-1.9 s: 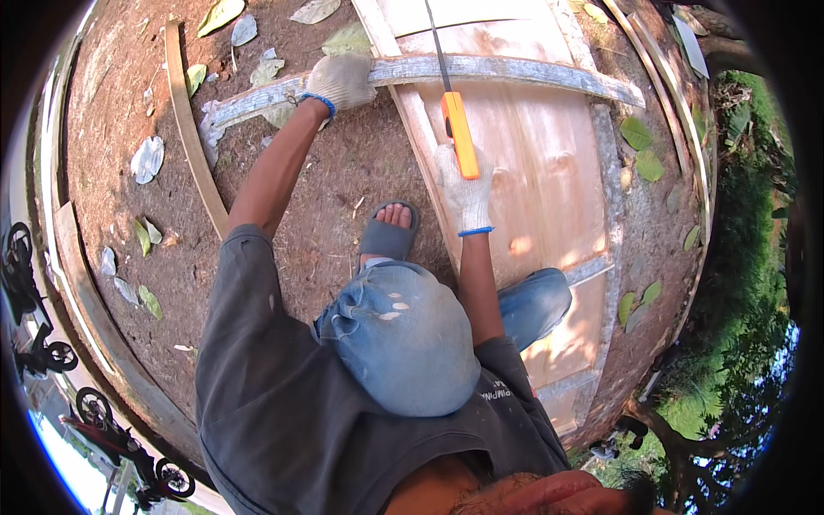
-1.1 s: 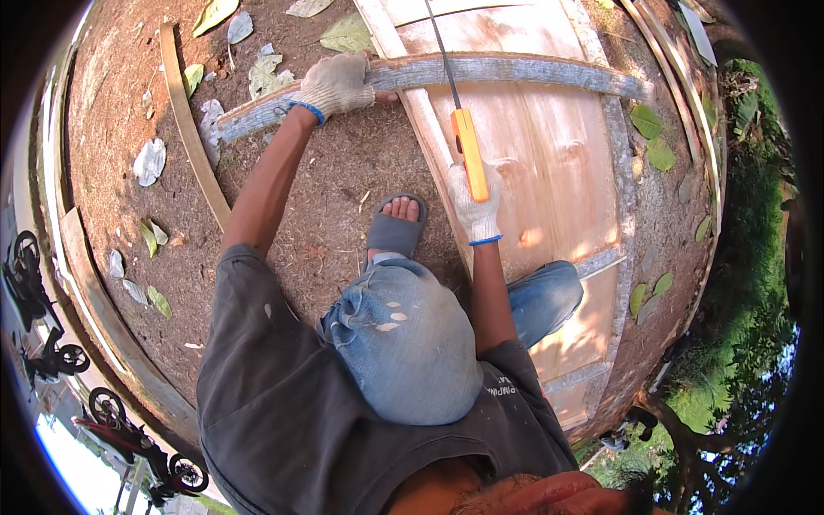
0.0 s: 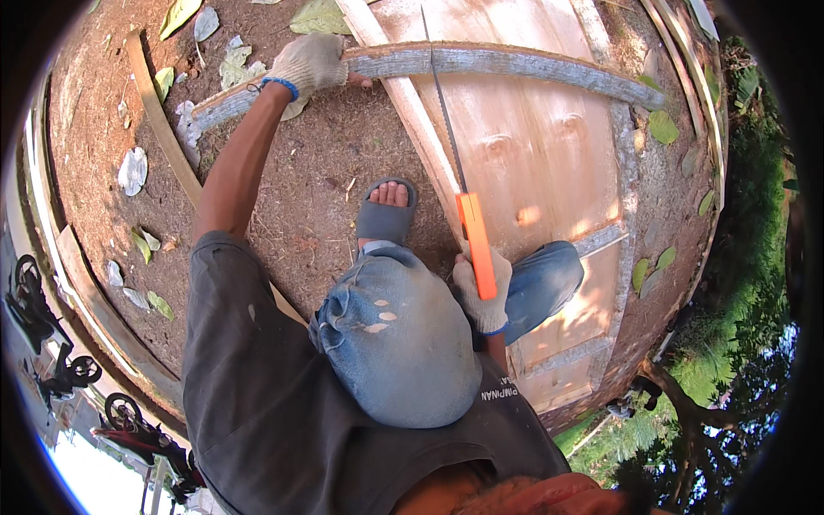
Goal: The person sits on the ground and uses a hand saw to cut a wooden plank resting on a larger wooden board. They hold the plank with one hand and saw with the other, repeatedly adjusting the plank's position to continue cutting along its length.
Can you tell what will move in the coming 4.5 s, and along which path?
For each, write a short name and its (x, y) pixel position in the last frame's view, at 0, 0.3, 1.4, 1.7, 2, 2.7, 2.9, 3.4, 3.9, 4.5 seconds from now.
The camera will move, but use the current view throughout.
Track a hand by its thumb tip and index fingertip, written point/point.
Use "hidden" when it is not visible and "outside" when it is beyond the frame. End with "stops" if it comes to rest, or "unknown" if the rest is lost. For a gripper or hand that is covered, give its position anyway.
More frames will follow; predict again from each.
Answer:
hand saw with orange handle: (469, 206) (458, 196) (459, 180) (476, 225) (442, 83) (442, 98) (447, 130) (460, 101) (438, 131) (397, 182)
pale wooden plank with a grey side: (431, 58) (428, 37) (418, 9) (420, 12) (418, 18) (425, 31) (437, 55) (430, 33) (439, 55) (415, 99)
left hand: (365, 87)/(323, 68) (361, 60)/(329, 43) (332, 47)/(326, 32) (333, 44)/(326, 31) (332, 43)/(330, 27) (335, 56)/(328, 38) (343, 65)/(339, 45) (357, 73)/(340, 54) (346, 72)/(336, 52) (322, 103)/(314, 79)
right hand: (459, 259)/(464, 257) (441, 249)/(445, 247) (444, 240)/(454, 233) (462, 287)/(467, 277) (433, 132)/(441, 139) (433, 150)/(439, 152) (428, 181)/(435, 181) (453, 151)/(460, 151) (417, 188)/(423, 180) (371, 246)/(382, 225)

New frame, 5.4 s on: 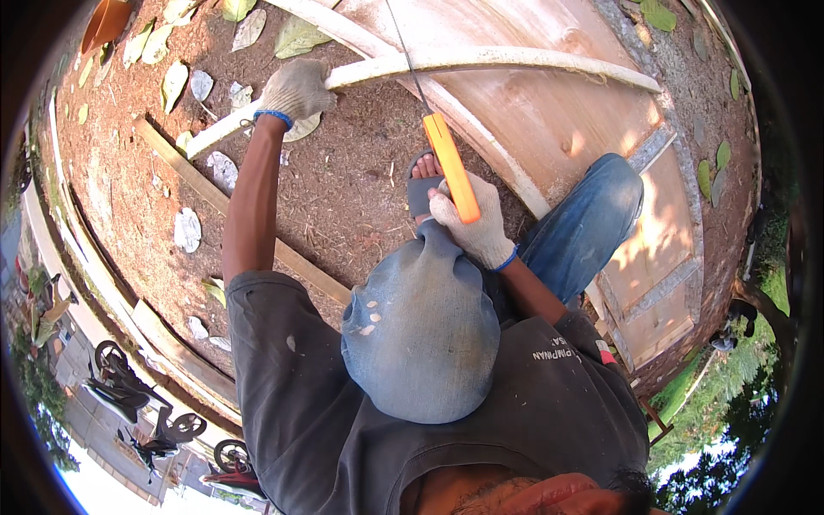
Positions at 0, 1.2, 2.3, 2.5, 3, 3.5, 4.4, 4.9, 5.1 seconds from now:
hand saw with orange handle: (438, 131) (425, 125) (460, 122) (467, 135) (461, 147) (437, 102) (493, 155) (500, 170) (460, 112)
pale wooden plank with a grey side: (415, 61) (434, 83) (435, 88) (434, 85) (422, 87) (412, 64) (417, 63) stops
left hand: (338, 98)/(316, 86) (353, 125)/(342, 116) (365, 143)/(356, 120) (363, 139)/(361, 118) (367, 133)/(368, 122) (385, 107)/(365, 64) (378, 104)/(366, 88) stops
right hand: (431, 196)/(438, 190) (420, 186)/(426, 180) (465, 179)/(473, 179) (475, 194)/(484, 195) (466, 204)/(475, 202) (448, 152)/(451, 135) (505, 215)/(509, 210) (509, 226)/(514, 221) (478, 175)/(482, 171)

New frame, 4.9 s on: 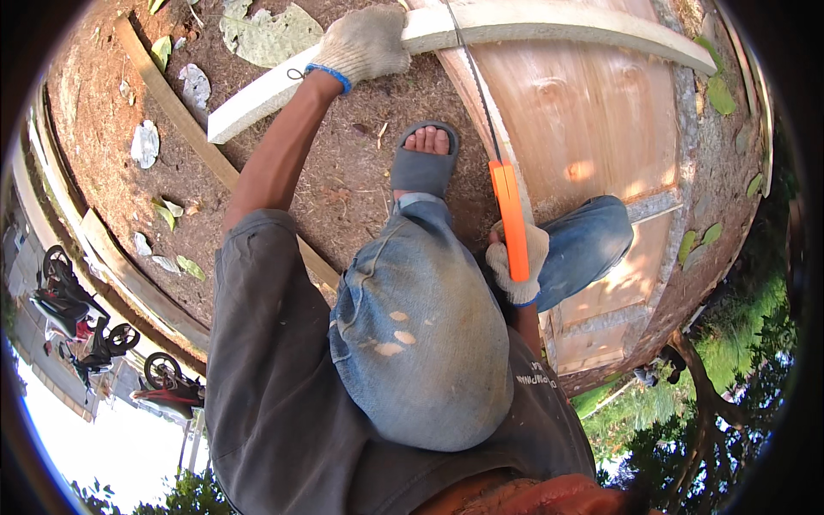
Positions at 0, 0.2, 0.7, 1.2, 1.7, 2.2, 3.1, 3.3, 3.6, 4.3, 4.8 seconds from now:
hand saw with orange handle: (503, 174) (487, 98) (487, 91) (490, 99) (494, 117) (496, 124) (463, 80) (470, 70) (486, 160) (512, 156) (503, 157)
pale wooden plank with a grey side: (461, 23) (463, 20) (467, 22) (466, 22) (464, 22) (463, 18) (448, 8) (453, 2) outside stops
left hand: (395, 54)/(387, 33) (398, 53)/(391, 33) (396, 50)/(390, 31) (400, 48)/(391, 28) (396, 49)/(386, 34) (391, 46)/(392, 35) (381, 22)/(378, 6) stops
right hand: (490, 233)/(497, 230) (479, 172)/(486, 169) (478, 155)/(484, 153) (479, 166)/(488, 168) (480, 178)/(485, 176) (483, 187)/(492, 188) (445, 132)/(456, 132) (440, 122)/(452, 123) (467, 221)/(474, 220) (496, 226)/(503, 223) (489, 223)/(497, 226)

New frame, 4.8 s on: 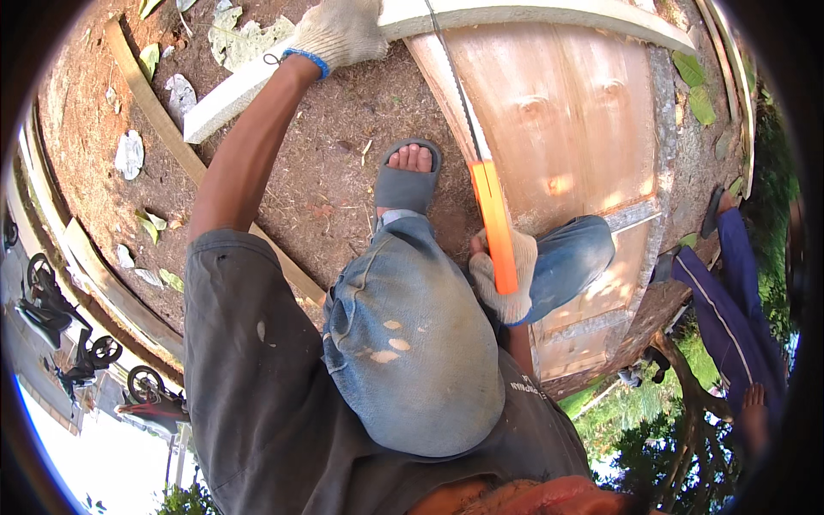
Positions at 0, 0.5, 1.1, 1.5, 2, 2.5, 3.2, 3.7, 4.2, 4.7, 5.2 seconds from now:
hand saw with orange handle: (485, 175) (486, 192) (468, 98) (494, 218) (504, 233) (499, 238) (466, 72) (470, 67) (460, 58) (468, 79) (471, 80)
left hand: (369, 36)/(362, 16) (378, 40)/(365, 16) (377, 39)/(367, 16) (375, 44)/(363, 21) (375, 39)/(364, 16) (377, 42)/(359, 17) (387, 42)/(372, 22) (384, 37)/(368, 16) (386, 36)/(370, 15) (391, 41)/(375, 19) (384, 31)/(374, 10)
right hand: (472, 240)/(480, 242) (472, 246)/(480, 246) (460, 166)/(468, 169) (479, 260)/(484, 258) (488, 278)/(495, 273) (480, 280)/(492, 275) (456, 135)/(463, 134) (457, 135)/(467, 129) (454, 117)/(461, 122) (461, 131)/(469, 140) (459, 140)/(466, 140)

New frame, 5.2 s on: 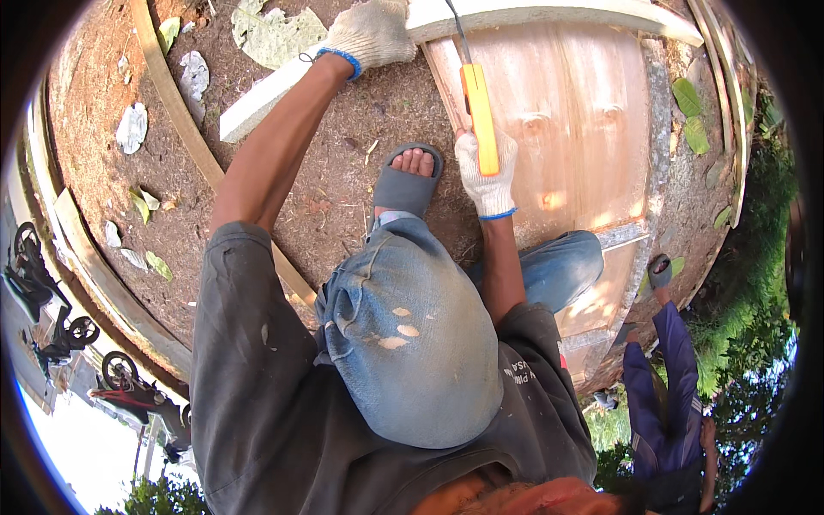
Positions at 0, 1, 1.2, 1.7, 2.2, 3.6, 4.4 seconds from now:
hand saw with orange handle: (476, 90) (479, 83) (477, 122) (482, 141) (482, 140) (482, 123) (475, 98)
pale wooden plank with a grey side: (457, 14) (453, 6) (446, 25) (454, 33) (458, 31) stops
left hand: (399, 36)/(390, 15) (399, 40)/(387, 19) (391, 46)/(387, 22) (378, 76)/(352, 45) (376, 73)/(352, 46) stops
right hand: (461, 146)/(467, 147) (466, 141)/(473, 141) (466, 169)/(472, 168) (470, 193)/(473, 188) (467, 190)/(471, 186) (463, 167)/(470, 163) (458, 165)/(467, 166)

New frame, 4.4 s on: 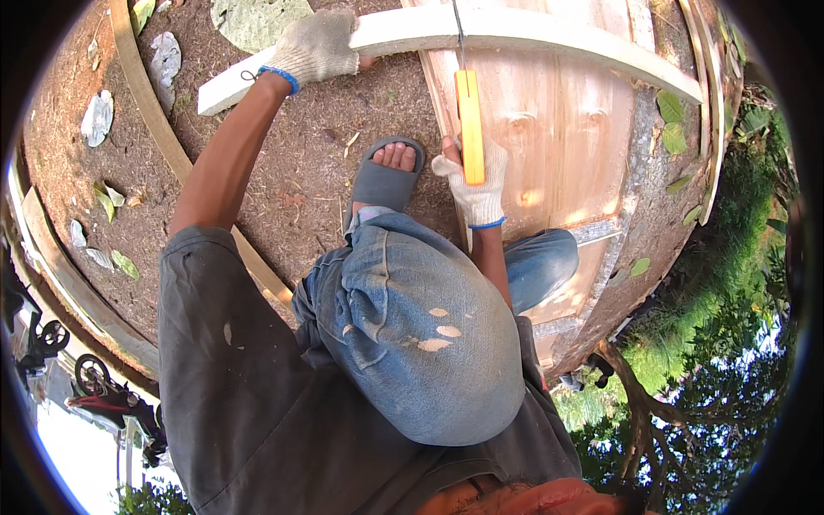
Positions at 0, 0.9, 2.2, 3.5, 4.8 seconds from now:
hand saw with orange handle: (467, 95) (469, 102) (472, 135) (455, 179) (472, 126)
pale wooden plank with a grey side: (458, 27) (458, 32) outside (332, 33) (343, 79)
left hand: (361, 58)/(339, 30) (368, 65)/(346, 34) (362, 40)/(344, 42) (336, 21)/(342, 44) (378, 79)/(361, 76)
right hand: (445, 162)/(453, 163) (448, 162)/(455, 168) (456, 193)/(462, 191) (437, 221)/(452, 213) (449, 178)/(464, 168)

